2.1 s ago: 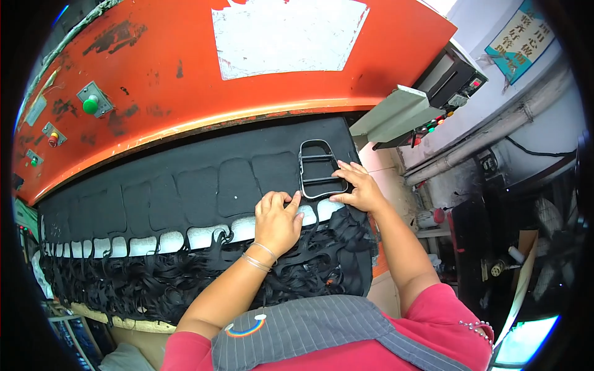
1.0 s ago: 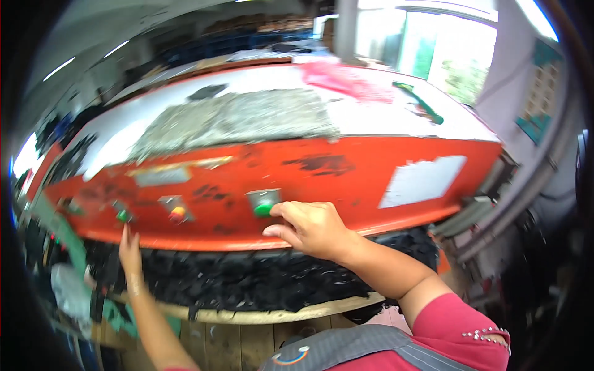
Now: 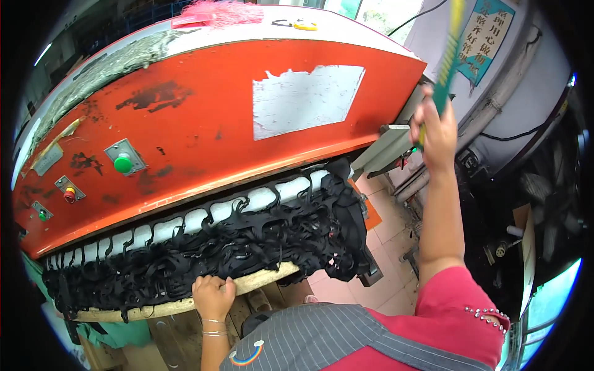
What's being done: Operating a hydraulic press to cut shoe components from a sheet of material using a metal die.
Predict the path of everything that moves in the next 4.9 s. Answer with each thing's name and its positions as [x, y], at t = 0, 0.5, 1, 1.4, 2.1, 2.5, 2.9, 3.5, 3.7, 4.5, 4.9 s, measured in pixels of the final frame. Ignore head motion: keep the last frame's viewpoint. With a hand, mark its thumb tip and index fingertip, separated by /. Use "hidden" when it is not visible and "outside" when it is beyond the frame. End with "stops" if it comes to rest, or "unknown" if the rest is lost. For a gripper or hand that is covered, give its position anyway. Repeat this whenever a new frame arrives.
metal cutting die: [309, 157] [309, 157] [309, 157] [309, 157] [309, 157] [309, 157] [306, 162] [318, 162] [327, 158] [332, 216] [322, 218]
green and yellow hammer: [445, 65] [348, 186] [384, 170] [371, 187] [353, 198] [377, 107] [295, 17] stops
black fabric sheet on sliding board: [209, 241] [225, 210] stops
thick stack of black cut pieces: hidden hidden hidden hidden hidden hidden hidden hidden hidden [308, 193] [276, 194]
left hand: [229, 281]/[223, 286] [223, 204]/[214, 193] [305, 182]/[299, 180] [306, 181]/[301, 180] [305, 177]/[300, 177] [307, 185]/[301, 182] [309, 185]/[294, 165] [302, 173]/[300, 168] [305, 162]/[298, 154] [310, 196]/[309, 188] [277, 200]/[272, 192]
right hand: [427, 100]/[423, 93] [366, 222]/[369, 219] [388, 198]/[382, 205] [378, 205]/[372, 212] [376, 220]/[383, 223] [403, 146]/[388, 158] [331, 44]/[314, 48] [305, 153]/[307, 156] [323, 141]/[321, 142] [331, 238]/[329, 231] [300, 163]/[298, 147]

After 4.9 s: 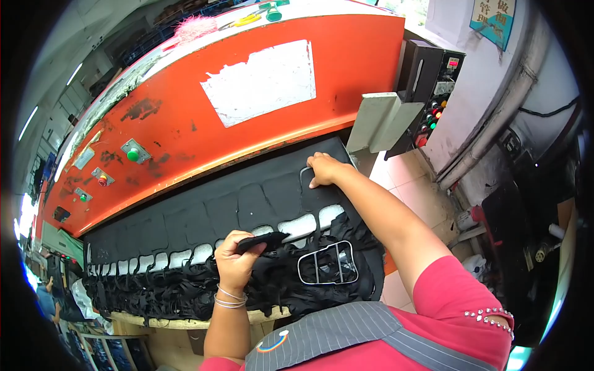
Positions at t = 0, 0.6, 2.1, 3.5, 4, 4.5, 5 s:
thick stack of black cut pieces: [262, 241] [257, 233] [220, 232] [212, 221] [174, 271] [185, 232] [194, 247]
left hand: [263, 247]/[256, 241] [253, 230]/[249, 224] [222, 239]/[218, 215] [208, 215]/[219, 209] [166, 278]/[174, 276] [170, 238]/[174, 225] [189, 263]/[184, 250]
right hand: [310, 185]/[308, 165] [257, 215]/[261, 210] [243, 188]/[257, 190] [228, 176]/[221, 193] [200, 203]/[217, 189] [201, 223]/[198, 212] [203, 206]/[203, 210]

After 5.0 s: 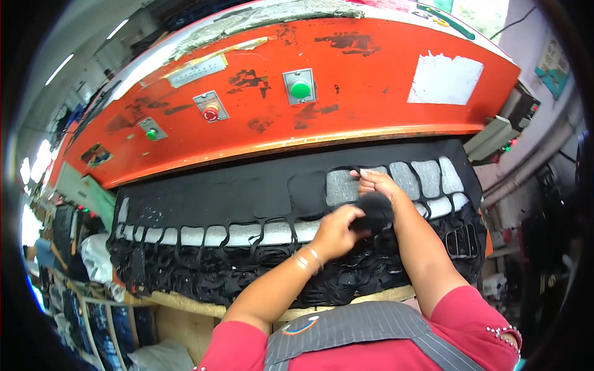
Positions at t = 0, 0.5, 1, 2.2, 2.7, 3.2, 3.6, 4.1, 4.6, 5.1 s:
thick stack of black cut pieces: [373, 212] [249, 214] [301, 204] [272, 304] [244, 195] [260, 197] [160, 205] [192, 210] [228, 190] [224, 205]
left hand: [356, 232]/[354, 217] [237, 219]/[248, 192] [298, 205]/[296, 203] [254, 299]/[273, 288] [237, 197]/[241, 185] [251, 215]/[252, 192] [164, 216]/[146, 177] [191, 202]/[197, 201] [209, 207]/[209, 207] [222, 205]/[224, 205]
right hand: [353, 172]/[344, 177] [302, 175]/[314, 182] [323, 164]/[310, 173] [265, 200]/[281, 188] [269, 189]/[276, 179] [278, 169]/[267, 174] [249, 169]/[267, 159] [238, 160]/[241, 175] [238, 185]/[241, 184] [240, 190]/[241, 188]

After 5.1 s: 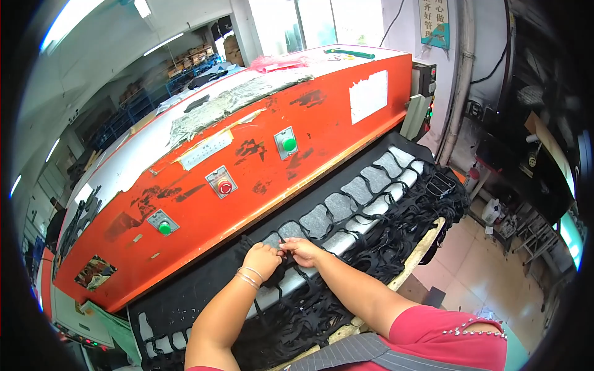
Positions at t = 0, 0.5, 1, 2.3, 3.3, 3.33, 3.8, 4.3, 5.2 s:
thick stack of black cut pieces: [273, 264] [233, 299] [248, 320] [189, 337] [216, 298] [215, 299] [204, 323] [219, 347] [151, 333]
left hand: [272, 264]/[273, 264] [227, 312]/[226, 296] [238, 327]/[238, 312] [196, 343]/[168, 323] [211, 294]/[216, 290] [209, 296]/[214, 291] [196, 328]/[200, 319] [210, 355]/[204, 338] [167, 353]/[139, 324]
right hand: [280, 245]/[279, 243] [268, 245]/[272, 230] [250, 266]/[253, 257] [229, 271]/[243, 260] [212, 256]/[211, 268] [212, 259]/[214, 271] [200, 281]/[215, 278] [207, 284]/[214, 273] [213, 274]/[218, 274]

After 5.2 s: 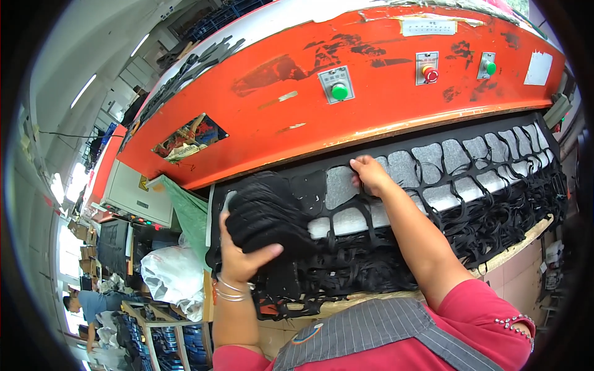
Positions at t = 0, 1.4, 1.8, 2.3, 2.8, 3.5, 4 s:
thick stack of black cut pieces: [267, 218] [245, 238] [248, 247] [237, 228] [234, 235] [209, 230] [237, 217]
left hand: [282, 250]/[250, 202] [230, 250]/[237, 235] [243, 266]/[249, 251] [231, 233]/[239, 209] [228, 253]/[231, 217] [207, 240]/[198, 214] [229, 224]/[242, 212]
right hand: [352, 161]/[354, 162] [286, 182]/[306, 168] [268, 207]/[282, 181] [273, 200]/[292, 176] [285, 185]/[279, 184] [247, 183]/[246, 188] [257, 182]/[250, 193]

